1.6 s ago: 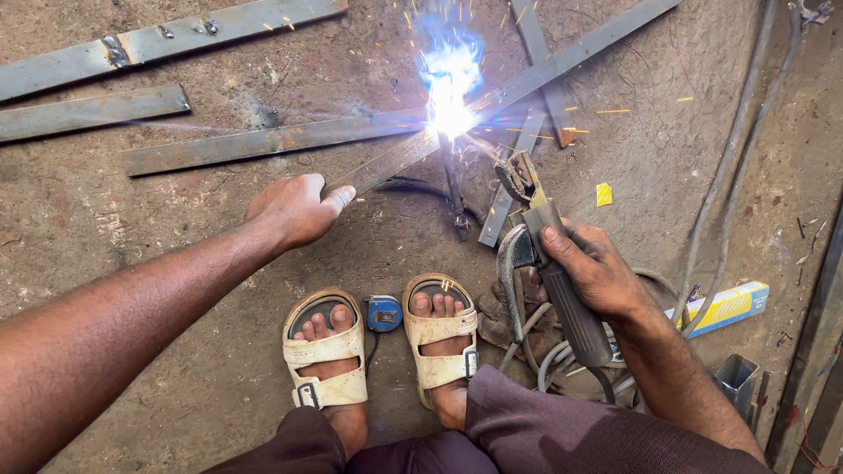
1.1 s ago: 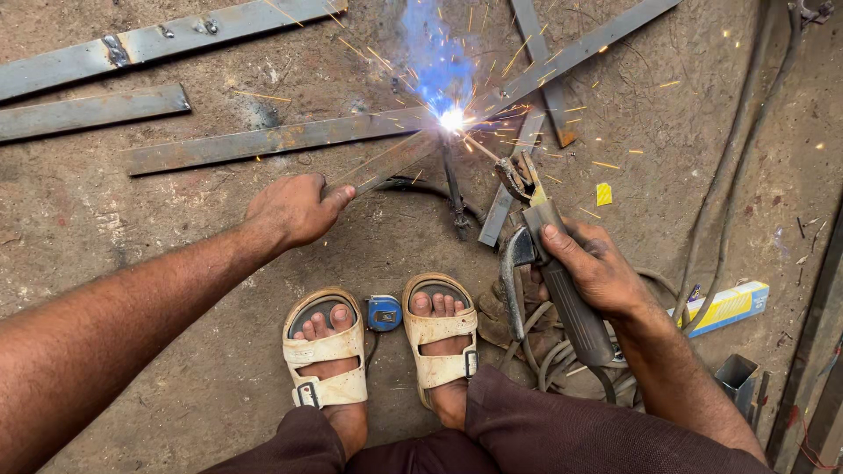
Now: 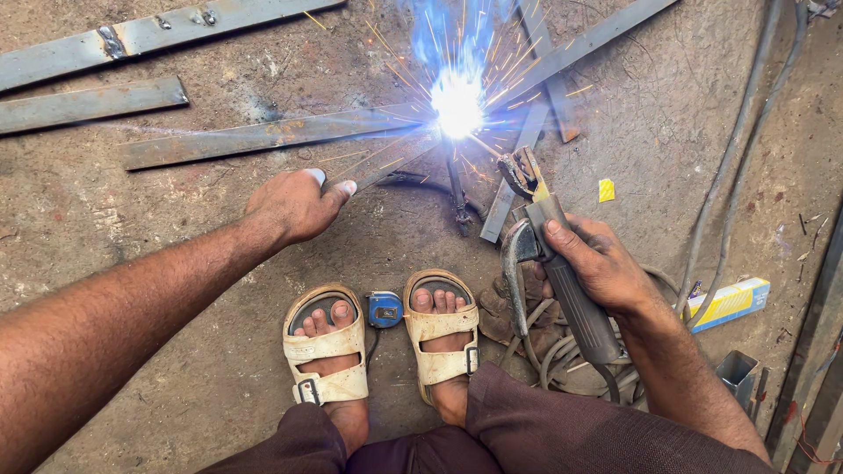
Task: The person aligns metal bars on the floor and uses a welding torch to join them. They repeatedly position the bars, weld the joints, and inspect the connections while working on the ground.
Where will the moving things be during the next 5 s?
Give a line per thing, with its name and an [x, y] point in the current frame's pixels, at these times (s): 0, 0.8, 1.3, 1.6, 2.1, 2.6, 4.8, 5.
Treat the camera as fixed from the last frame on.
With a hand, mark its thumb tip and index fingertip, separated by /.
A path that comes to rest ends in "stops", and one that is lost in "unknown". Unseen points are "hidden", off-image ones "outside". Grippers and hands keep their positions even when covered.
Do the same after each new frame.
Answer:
welding electrode holder: [564, 266] [563, 266] [561, 265] [568, 263] [558, 266] [558, 265] hidden [625, 163]
long welded steel bar: [481, 105] [480, 106] [479, 106] [479, 104] [479, 104] [477, 102] outside outside
left hand: [352, 188]/[317, 198] [352, 187]/[318, 200] [352, 187]/[319, 198] [351, 186]/[318, 194] [352, 185]/[319, 194] [352, 185]/[318, 196] outside outside
right hand: [551, 224]/[534, 238] [552, 222]/[533, 240] [549, 223]/[534, 238] [563, 227]/[544, 248] [549, 226]/[535, 243] [547, 221]/[530, 236] [572, 140]/[607, 129] [594, 165]/[626, 149]

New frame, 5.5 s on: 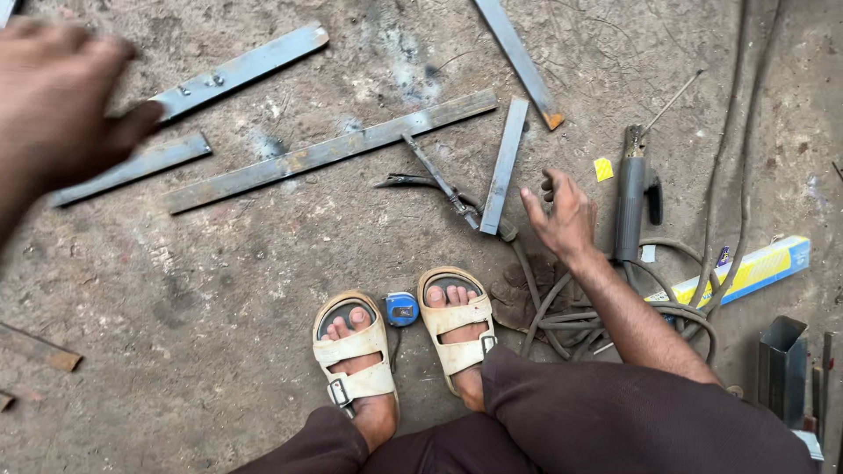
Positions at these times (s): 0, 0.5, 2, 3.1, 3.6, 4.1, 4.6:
flat steel bar with orange tip: [515, 53] [515, 53] [306, 101] [181, 177] [167, 180] [167, 197] [167, 210]
short flat steel bar: [504, 166] [511, 162] [503, 194] [492, 170] [489, 171] [533, 148] [518, 128]
left hand: [165, 125]/[121, 66] [254, 239]/[235, 220] [348, 213]/[353, 151] [210, 193]/[194, 165] [232, 183]/[220, 149] unknown
right hand: [524, 193]/[546, 172] [496, 168]/[530, 127] [434, 150]/[438, 115] [501, 180]/[510, 147] [497, 191]/[500, 159] [541, 147]/[540, 131] [540, 106]/[529, 107]

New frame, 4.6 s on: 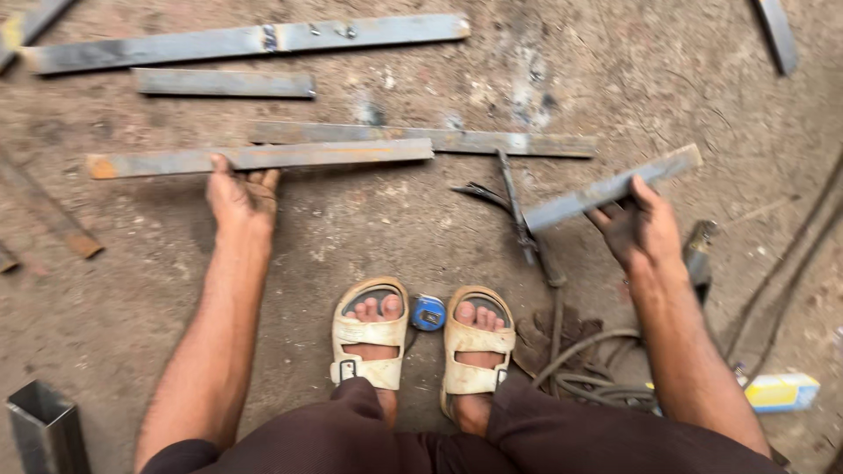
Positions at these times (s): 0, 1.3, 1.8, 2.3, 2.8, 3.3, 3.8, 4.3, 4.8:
flat steel bar with orange tip: [263, 158] [317, 155] [319, 153] [301, 146] [295, 146] [300, 147] [315, 152] [297, 152] [290, 150]
short flat steel bar: [611, 188] [577, 148] [588, 154] [549, 165] [588, 147] [529, 169] [577, 203] [537, 166] [528, 168]
left hand: [210, 155]/[234, 142] [349, 167]/[356, 144] [354, 163]/[360, 145] [351, 165]/[347, 135] [349, 166]/[344, 137] [355, 168]/[352, 137] [344, 159]/[345, 133] [326, 158]/[338, 131] [321, 158]/[335, 130]
right hand: [637, 175]/[622, 173] [604, 148]/[594, 147] [624, 154]/[612, 152] [579, 159]/[570, 163] [593, 153]/[587, 154] [535, 173]/[538, 166] [598, 201]/[592, 200] [565, 168]/[551, 174] [548, 183]/[562, 184]

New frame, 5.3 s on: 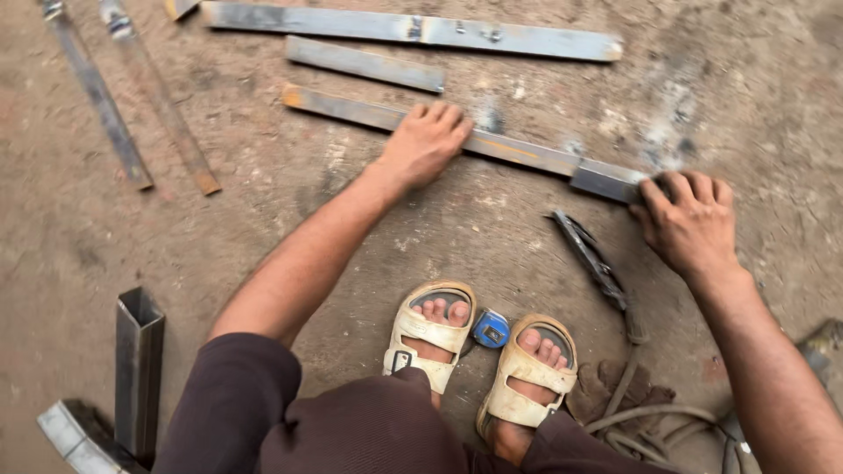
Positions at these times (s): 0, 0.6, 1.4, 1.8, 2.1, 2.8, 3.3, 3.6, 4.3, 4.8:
flat steel bar with orange tip: [429, 130] [413, 127] [421, 127] [418, 126] [418, 128] [424, 119] [518, 123] [525, 172] [511, 179] [513, 187]
short flat steel bar: [643, 190] [648, 187] [651, 187] [650, 186] [647, 189] [726, 251] [755, 204] outside outside outside
left hand: [450, 142]/[464, 120] [444, 155]/[462, 120] [456, 152]/[465, 120] [454, 154]/[463, 121] [454, 156]/[464, 124] [457, 120]/[452, 115] [534, 153]/[499, 142] [557, 182]/[528, 185] [538, 189]/[512, 190] [522, 198]/[500, 201]
right hand: [633, 210]/[646, 184] [646, 202]/[653, 175] [644, 204]/[652, 177] [642, 199]/[653, 177] [640, 204]/[651, 179] [723, 248]/[715, 220] [716, 260]/[729, 231] outside [787, 273]/[784, 248] [757, 268]/[769, 243]

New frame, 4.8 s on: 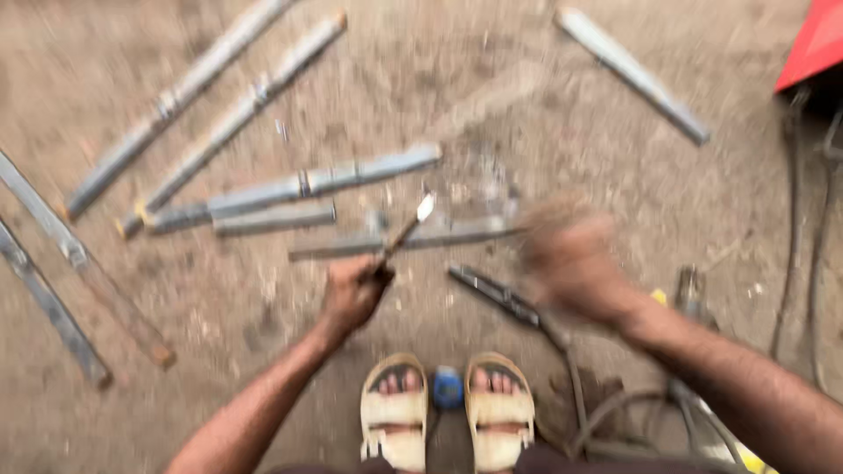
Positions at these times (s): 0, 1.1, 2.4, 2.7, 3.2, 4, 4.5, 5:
flat steel bar with orange tip: [382, 261] [411, 270] [402, 275] [398, 286] [391, 242] [329, 228] stops
short flat steel bar: [507, 112] [588, 175] [556, 220] [538, 230] [561, 191] [511, 218] stops
left hand: [391, 266]/[379, 275] [435, 283]/[400, 281] [425, 293]/[389, 291] [420, 295]/[386, 294] [406, 250]/[392, 241] [383, 239]/[377, 213] [384, 240]/[378, 218] [387, 242]/[380, 222]
right hand: [524, 241]/[520, 223] [575, 238]/[578, 226] [558, 276]/[547, 274] [551, 279]/[534, 268] [562, 228]/[560, 225] [523, 231]/[521, 206] [519, 228]/[518, 204] [516, 228]/[516, 207]

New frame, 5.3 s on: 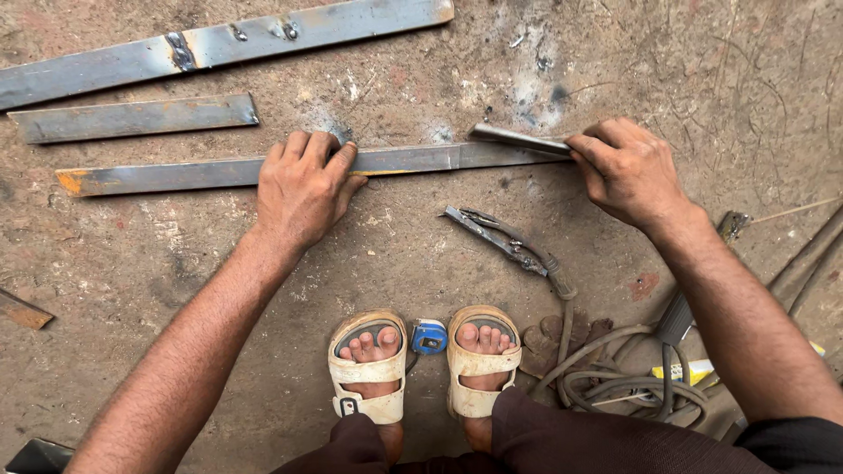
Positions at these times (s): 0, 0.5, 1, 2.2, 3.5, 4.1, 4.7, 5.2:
right hand: [574, 159]/[571, 144] [546, 178]/[553, 141] [538, 175]/[544, 135] [503, 212]/[531, 181] [494, 176]/[500, 133] [491, 181]/[491, 140] [492, 179]/[488, 141] [491, 181]/[488, 133]

